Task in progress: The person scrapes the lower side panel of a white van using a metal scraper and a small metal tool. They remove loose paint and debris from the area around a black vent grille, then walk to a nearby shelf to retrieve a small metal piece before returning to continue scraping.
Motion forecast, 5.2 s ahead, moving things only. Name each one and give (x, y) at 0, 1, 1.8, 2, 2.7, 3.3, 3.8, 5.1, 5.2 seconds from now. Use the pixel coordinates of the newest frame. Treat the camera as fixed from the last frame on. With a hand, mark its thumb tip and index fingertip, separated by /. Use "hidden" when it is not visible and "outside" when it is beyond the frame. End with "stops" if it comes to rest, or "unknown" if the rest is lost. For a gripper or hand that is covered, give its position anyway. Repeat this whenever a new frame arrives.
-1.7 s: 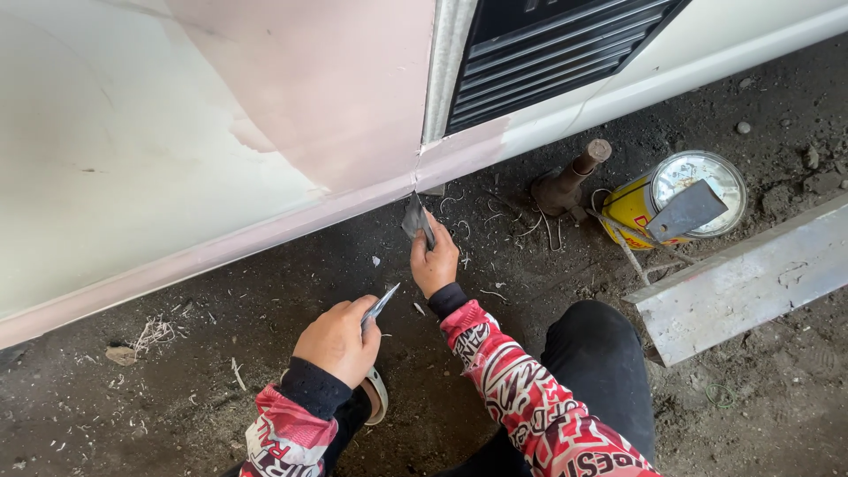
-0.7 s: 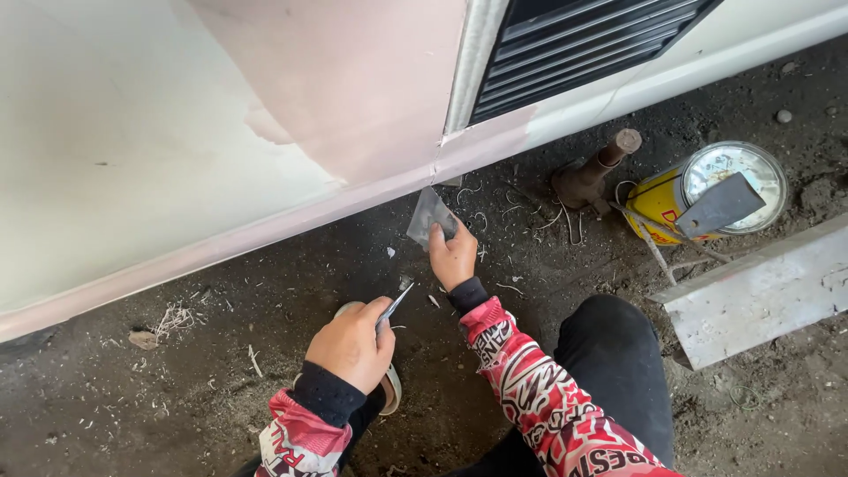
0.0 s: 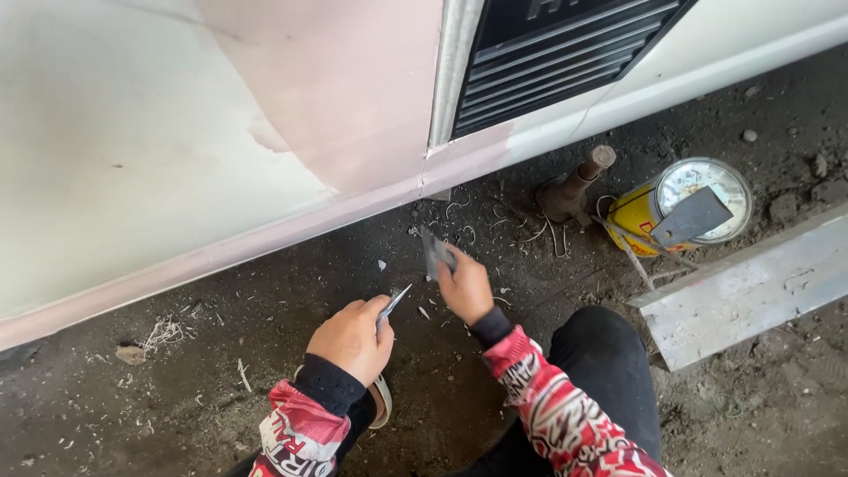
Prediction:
small metal scraper blade: (436, 253) (446, 190) (440, 186) (439, 187) (438, 193) (437, 196) (439, 198) (448, 211) (446, 207)
large metal scraper blade: (392, 305) (400, 302) (402, 301) (403, 300) (401, 301) (403, 300) (403, 301) (417, 290) (418, 292)
left hand: (384, 321)/(385, 305) (391, 315)/(393, 297) (392, 314)/(395, 295) (392, 313)/(395, 295) (392, 313)/(394, 295) (394, 313)/(396, 296) (392, 315)/(395, 297) (406, 306)/(406, 294) (406, 307)/(407, 295)
right hand: (443, 259)/(442, 241) (450, 210)/(453, 179) (444, 207)/(448, 175) (444, 209)/(447, 177) (442, 212)/(444, 181) (441, 214)/(444, 186) (443, 220)/(447, 194) (454, 230)/(455, 200) (452, 226)/(452, 198)

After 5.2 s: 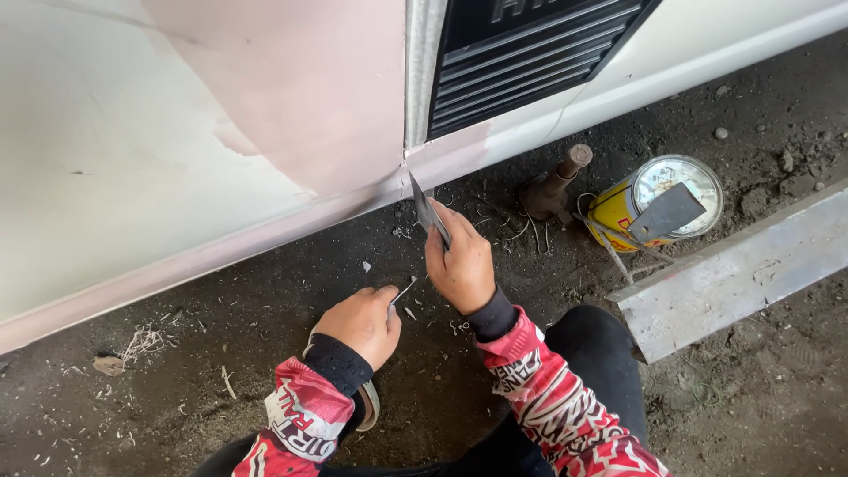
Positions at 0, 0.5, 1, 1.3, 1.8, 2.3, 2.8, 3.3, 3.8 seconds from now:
small metal scraper blade: (427, 208) (419, 200) (484, 245) (540, 251) (502, 241) (492, 252) (507, 270) outside hidden
large metal scraper blade: (401, 293) (401, 291) (415, 285) (466, 293) (467, 308) (457, 315) (461, 321) outside hidden
dark putty knife: (668, 213) (668, 213) (668, 213) (668, 213) (668, 213) (675, 184) (686, 201) stops
left hand: (390, 308)/(391, 297) (387, 310)/(388, 300) (404, 298)/(408, 281) (462, 275)/(468, 266) (464, 279)/(474, 266) (457, 285)/(466, 272) (464, 297)/(479, 290) outside/(481, 468) unknown
right hand: (433, 227)/(432, 199) (425, 218)/(424, 190) (485, 260)/(492, 234) (559, 261)/(542, 248) (619, 244)/(609, 238) (629, 192)/(640, 190) (556, 264)/(533, 251) outside unknown

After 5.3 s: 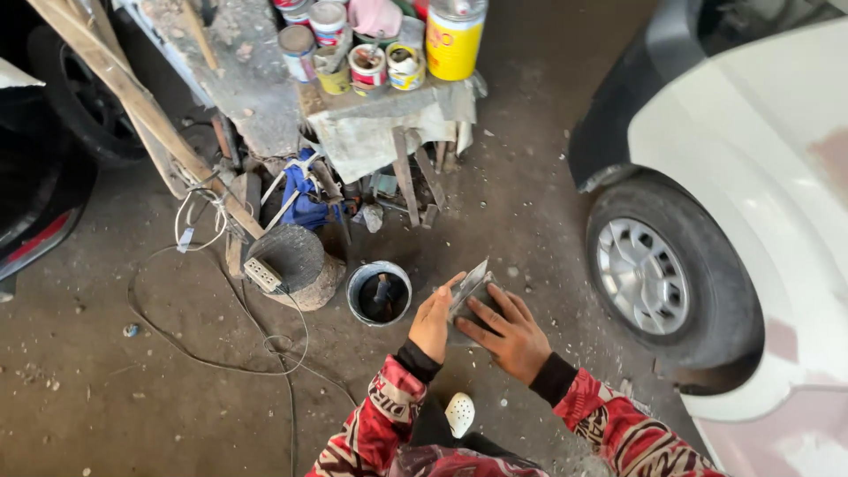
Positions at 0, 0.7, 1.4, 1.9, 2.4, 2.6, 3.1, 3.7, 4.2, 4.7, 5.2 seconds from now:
small metal scraper blade: (474, 311) (428, 159) (427, 68) (436, 67) (465, 56) (449, 24) (449, 17) (428, 43) (428, 28) outside outside
large metal scraper blade: (468, 285) (418, 141) (404, 86) (406, 67) (420, 116) (480, 117) (453, 86) (456, 60) (458, 43) (468, 10) outside
left hand: (443, 290)/(463, 279) (408, 134)/(419, 131) (411, 87)/(399, 89) (417, 72)/(397, 78) (411, 117)/(428, 112) (458, 100)/(474, 105) (430, 77)/(445, 74) (432, 48)/(432, 59) (434, 29)/(432, 45) outside/(446, 6) outside
right hand: (488, 341)/(458, 323) (431, 160)/(421, 135) (430, 68)/(412, 59) (447, 64)/(427, 61) (480, 64)/(467, 47) (457, 27)/(444, 12) (462, 11)/(449, 4) outside outside outside outside

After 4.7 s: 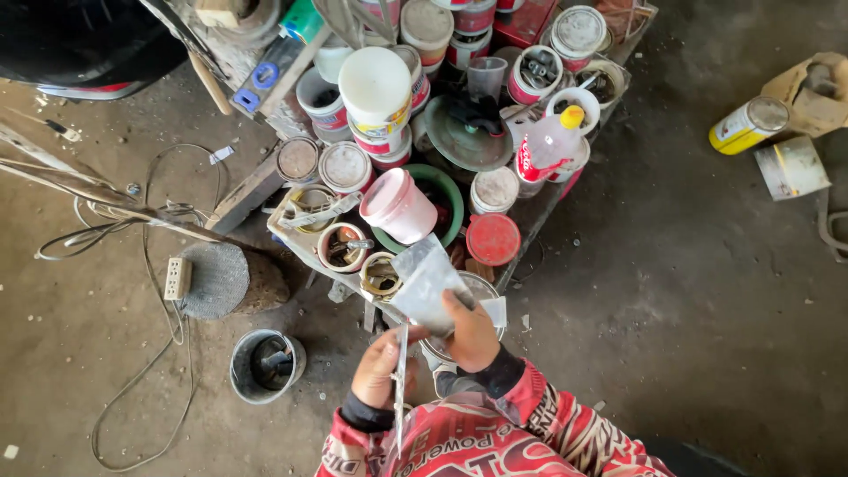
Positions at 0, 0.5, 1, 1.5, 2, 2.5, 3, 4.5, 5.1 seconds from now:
small metal scraper blade: (432, 293) (365, 369) (329, 363) (272, 382) outside outside outside (9, 121) (135, 103)
large metal scraper blade: (400, 384) (320, 317) (316, 364) (254, 408) outside outside outside outside outside
left hand: (387, 341)/(414, 330) (315, 338)/(298, 306) (301, 384)/(309, 352) (246, 423)/(241, 409) outside outside outside outside outside
right hand: (446, 308)/(441, 291) (372, 395)/(347, 359) (362, 382)/(327, 381) (290, 399)/(266, 365) outside outside outside (9, 118)/(31, 121) (131, 104)/(146, 111)

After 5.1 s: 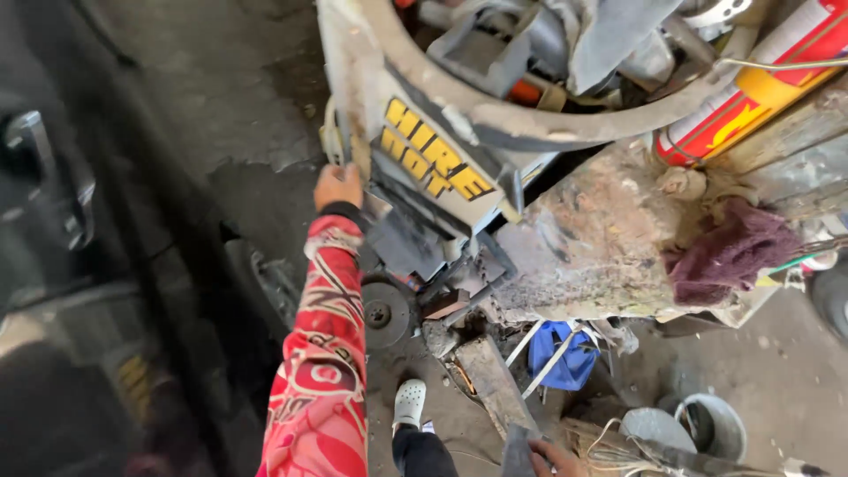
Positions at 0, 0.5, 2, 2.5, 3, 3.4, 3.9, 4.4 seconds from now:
small metal scraper blade: (521, 453) outside outside outside outside outside outside outside
large metal scraper blade: (391, 323) (322, 182) outside outside outside outside outside outside
left hand: (354, 166)/(342, 172) (325, 121)/(320, 120) outside outside outside outside outside outside
right hand: (533, 454)/(532, 442) outside/(528, 469) outside outside outside outside outside outside

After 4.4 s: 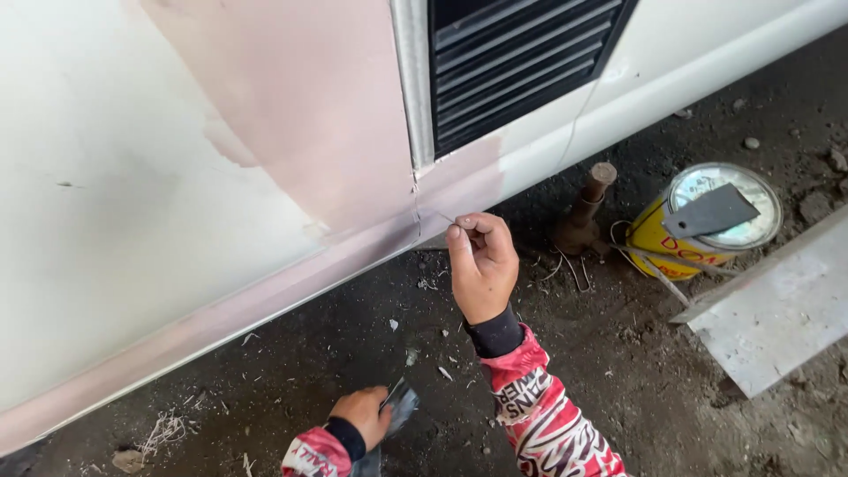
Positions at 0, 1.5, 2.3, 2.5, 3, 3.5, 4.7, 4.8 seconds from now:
large metal scraper blade: (368, 462) (357, 471) (358, 468) (358, 471) stops
small rusty metal piece: (448, 219) (414, 215) (411, 195) (409, 192) (409, 196) (409, 201) (410, 211) (410, 213)
right hand: (454, 227)/(463, 218) (418, 229)/(422, 224) (417, 210)/(427, 211) (414, 206)/(423, 208) (413, 209)/(423, 212) (412, 213)/(422, 215) (414, 222)/(422, 224) (414, 223)/(423, 225)

